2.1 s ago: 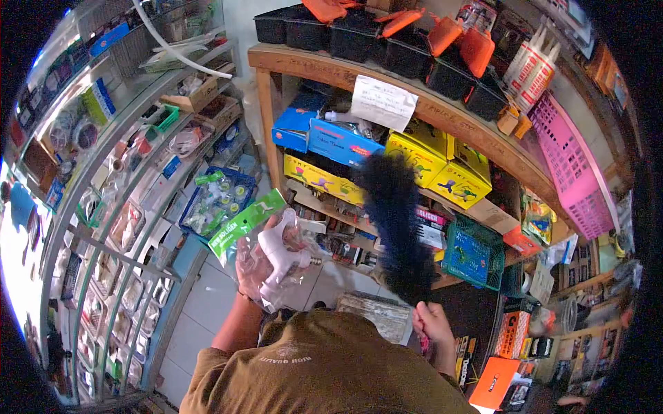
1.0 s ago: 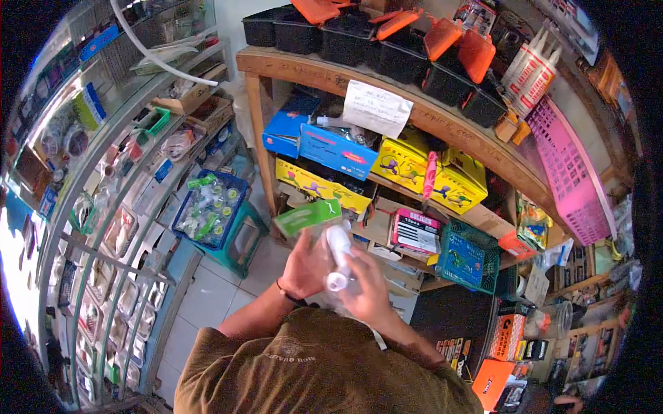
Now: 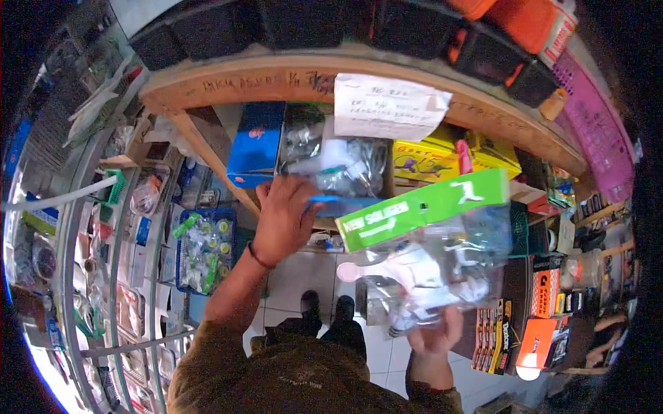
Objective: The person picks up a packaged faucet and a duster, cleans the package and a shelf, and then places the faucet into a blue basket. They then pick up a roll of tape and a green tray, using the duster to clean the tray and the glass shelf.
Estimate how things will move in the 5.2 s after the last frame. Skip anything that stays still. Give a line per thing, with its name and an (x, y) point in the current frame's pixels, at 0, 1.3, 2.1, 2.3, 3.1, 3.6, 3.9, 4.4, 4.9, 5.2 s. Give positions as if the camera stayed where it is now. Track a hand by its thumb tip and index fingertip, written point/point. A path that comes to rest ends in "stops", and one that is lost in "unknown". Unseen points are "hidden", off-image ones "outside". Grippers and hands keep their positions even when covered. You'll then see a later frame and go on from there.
black feather duster with pink handle: (463, 153) (463, 153) (463, 153) (463, 152) (463, 149) (424, 279) (298, 283) (265, 293) (223, 287) (207, 296)
white faucet in clear bag with green header: (427, 259) (305, 177) (332, 163) (329, 148) hidden hidden hidden hidden hidden hidden
cream faucet in clear bag with green header: hidden hidden hidden hidden hidden (192, 275) (192, 275) (202, 266) (190, 280) (189, 308)
open light blue cardboard box: (337, 186) (332, 224) (334, 204) (341, 191) (347, 163) (329, 164) stops
left hand: (316, 206)/(315, 194) (324, 245)/(322, 234) (330, 219)/(324, 205) (332, 198)/(325, 181) (328, 157)/(317, 131) (217, 293)/(212, 295) (193, 275)/(180, 277) (194, 265)/(195, 280) (182, 281)/(184, 282) (170, 297)/(174, 292)
right hand: (446, 313)/(443, 277) (326, 150)/(315, 134) (332, 113)/(328, 95) (319, 123)/(326, 80) (462, 162)/(476, 155) (396, 331)/(399, 332) (323, 336)/(331, 342) (281, 341)/(294, 343) (251, 327)/(256, 328) (241, 332)/(253, 331)

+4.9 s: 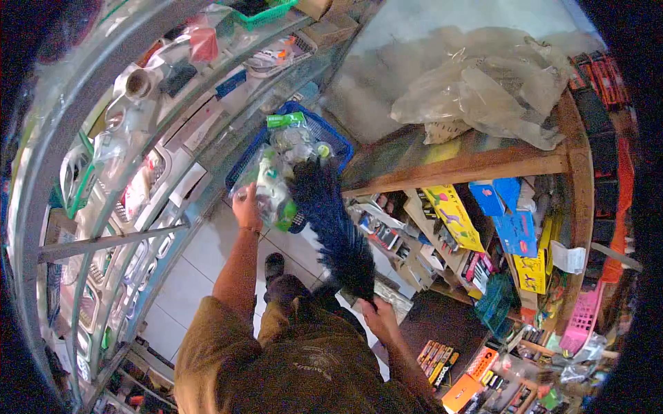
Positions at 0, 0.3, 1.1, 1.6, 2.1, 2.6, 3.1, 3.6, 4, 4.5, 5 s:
black feather duster with pink handle: (336, 236) (315, 239) (422, 280) (435, 282) (463, 292) (473, 291) (449, 317) (515, 290) (468, 321) (481, 297) (487, 300)
cream faucet in clear bag with green header: (269, 191) (276, 240) (372, 267) (408, 287) (445, 307) (471, 315) (492, 323) (488, 331) (508, 316) (497, 330) (507, 320)
left hand: (254, 185)/(251, 186) (248, 208)/(252, 202) (341, 238)/(353, 234) (376, 264)/(391, 253) (428, 303)/(436, 287) (464, 309)/(468, 293) (465, 345)/(475, 340) (457, 355)/(466, 356) (463, 356)/(472, 358) (471, 349)/(482, 353) (477, 344)/(489, 347)
right hand: (363, 301)/(363, 302) (361, 305)/(366, 306) (406, 350)/(405, 354) (417, 353)/(416, 354) (450, 348)/(450, 348) (462, 342)/(461, 341) (452, 341)/(446, 344) (488, 342)/(482, 346) (493, 350)/(492, 346) (497, 341)/(495, 338) (502, 341)/(501, 337)

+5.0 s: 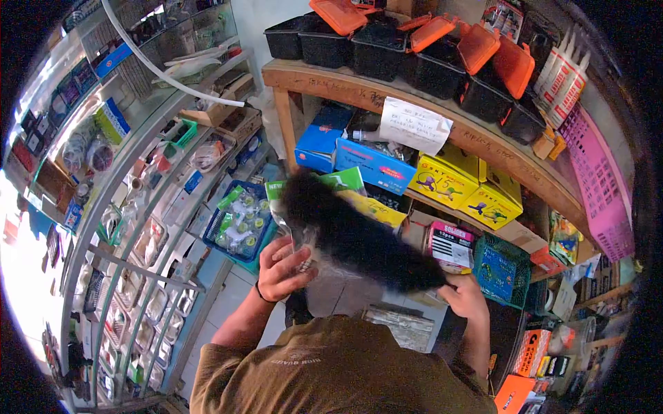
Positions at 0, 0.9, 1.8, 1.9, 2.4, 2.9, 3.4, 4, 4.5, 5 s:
black feather duster with pink handle: (365, 243) (467, 185) (467, 185) (467, 185) (467, 185) (467, 185) (467, 185) hidden hidden hidden
cream faucet in clear bag with green header: (306, 228) (360, 199) (378, 137) (378, 136) (361, 141) (365, 138) stops
white faucet in clear bag with green header: (234, 234) (234, 234) (234, 234) (234, 234) (234, 234) (234, 234) (234, 234) (234, 234) (227, 234) (240, 255)
open light blue cardboard box: (375, 164) (375, 164) (378, 167) (378, 167) (360, 176) (364, 175) (369, 164) (374, 167) stops
left hand: (305, 272)/(314, 271) (332, 236)/(340, 232) (364, 164)/(359, 148) (363, 166)/(359, 151) (350, 175)/(342, 163) (354, 171)/(353, 148) (362, 158)/(359, 134) (239, 247)/(233, 240) (230, 265)/(227, 260) (236, 277)/(242, 265)
right hand: (437, 291)/(438, 287) (489, 196)/(501, 185) (417, 156)/(409, 138) (417, 154)/(409, 137) (382, 173)/(385, 151) (374, 171)/(390, 148) (383, 154)/(395, 139) (251, 240)/(254, 234) (236, 232)/(240, 236) (247, 260)/(250, 258)

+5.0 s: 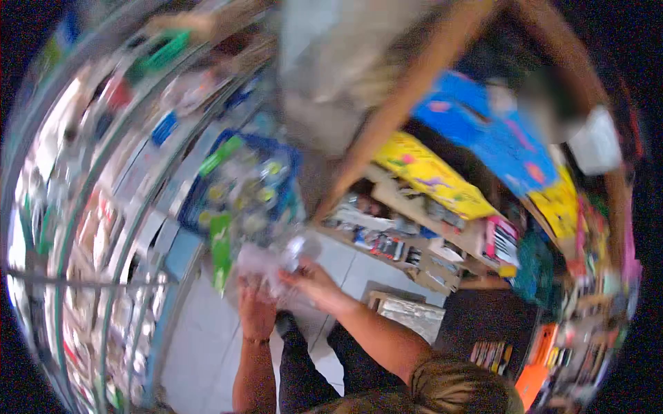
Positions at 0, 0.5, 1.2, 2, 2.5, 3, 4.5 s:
black feather duster with pink handle: hidden (584, 208) (461, 301) (474, 267) (457, 261) (455, 259) (444, 274)
white faucet in clear bag with green header: (259, 261) (393, 334) (455, 291) (487, 289) (472, 292) (460, 291) (395, 334)
left hand: (246, 290)/(255, 271) (352, 343)/(381, 323) (427, 284)/(457, 259) (452, 286)/(477, 251) (414, 310)/(450, 247) (401, 309)/(440, 256) (388, 278)/(444, 238)
right hand: (283, 275)/(281, 266) (596, 223)/(600, 224) (490, 381)/(488, 383) (488, 371)/(485, 368) (488, 360)/(485, 357) (489, 359)/(490, 357) (482, 373)/(480, 371)

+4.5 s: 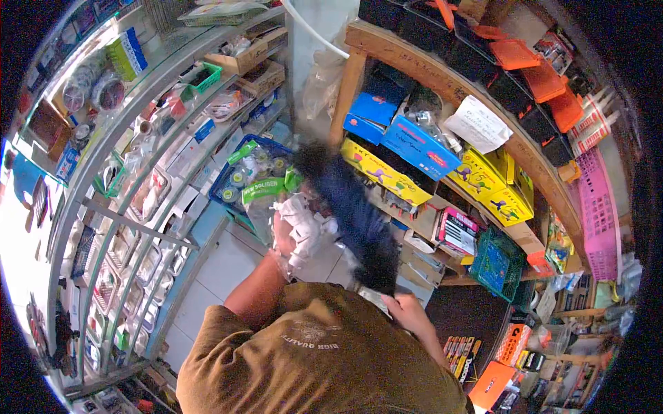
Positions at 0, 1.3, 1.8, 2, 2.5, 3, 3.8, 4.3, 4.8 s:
black feather duster with pink handle: (357, 223) (502, 211) (504, 186) stops
white faucet in clear bag with green header: (290, 217) (360, 258) (383, 240) (427, 237) (484, 217) (431, 160) (452, 102) (447, 103) (447, 104)
open light blue cardboard box: (421, 146) (421, 146) (421, 146) (421, 146) (427, 147) (421, 151) (418, 161) stops
left hand: (286, 190)/(311, 178) (352, 235)/(382, 223) (376, 212)/(407, 214) (415, 205)/(440, 209) (445, 161)/(451, 145) (428, 172)/(435, 162) (434, 170)/(446, 147) (435, 168)/(446, 146) (422, 186)/(434, 162)
right hand: (383, 301)/(388, 306) (498, 253)/(495, 260) (494, 225)/(520, 208) (422, 276)/(444, 238) (464, 233)/(489, 215) (434, 190)/(442, 163) (441, 111)/(468, 94) (443, 115)/(462, 96) (453, 222)/(466, 207)

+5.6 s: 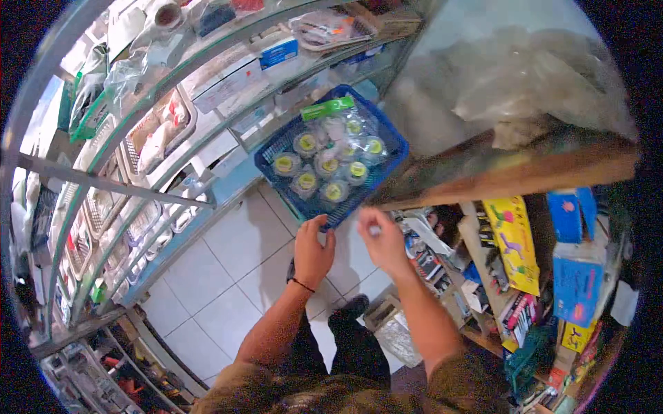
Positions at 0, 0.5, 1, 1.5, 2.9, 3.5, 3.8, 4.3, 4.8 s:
black feather duster with pink handle: (594, 335) (594, 335) (594, 335) (599, 331) (422, 377) (412, 394) (417, 381) (436, 353) (481, 345)
white faucet in clear bag with green header: (335, 124) (340, 125) (364, 303) (433, 399) (462, 395) (454, 378) (449, 378) (432, 377) (433, 381)
left hand: (334, 233)/(328, 219) (300, 231)/(292, 218) (341, 328)/(345, 293) outside/(423, 413) outside/(457, 408) outside/(456, 387) outside/(445, 387) outside/(441, 395) outside/(430, 383)
right hand: (359, 224)/(366, 213) (327, 145)/(351, 125) (405, 373)/(430, 340) (595, 339)/(597, 341) outside/(460, 406) outside/(464, 403) (457, 409)/(465, 403) (456, 404)/(464, 397) (465, 409)/(467, 409)

